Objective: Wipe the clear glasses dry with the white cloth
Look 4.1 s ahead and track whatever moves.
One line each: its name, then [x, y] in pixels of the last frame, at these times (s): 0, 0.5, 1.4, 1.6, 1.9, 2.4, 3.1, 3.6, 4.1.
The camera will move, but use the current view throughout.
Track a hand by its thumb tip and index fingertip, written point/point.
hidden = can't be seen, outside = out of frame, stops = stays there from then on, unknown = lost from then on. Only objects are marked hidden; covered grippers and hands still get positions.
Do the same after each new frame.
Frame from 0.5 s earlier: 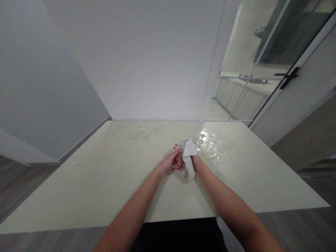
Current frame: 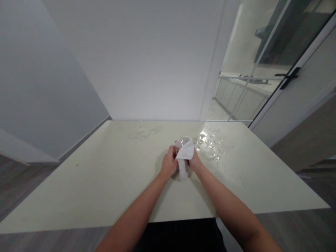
white cloth: [184, 155] [181, 159] [182, 170] [180, 171] [177, 160] [177, 162] [182, 168] [183, 159] [185, 170]
clear stemmed glass: [180, 149] [177, 149] [174, 150] [174, 150] [164, 148] [160, 148] [172, 152] [174, 151] [175, 155]
left hand: [180, 154]/[180, 150] [176, 148]/[173, 144] [171, 147]/[176, 143] [177, 150]/[176, 143] [164, 143]/[164, 141] [163, 145]/[159, 141] [182, 157]/[171, 144] [179, 153]/[175, 140] [183, 161]/[183, 149]
right hand: [182, 149]/[180, 145] [178, 156]/[175, 150] [174, 160]/[171, 161] [173, 160]/[169, 158] [177, 150]/[174, 149] [179, 150]/[175, 151] [179, 153]/[177, 153] [184, 149]/[180, 146] [182, 158]/[184, 155]

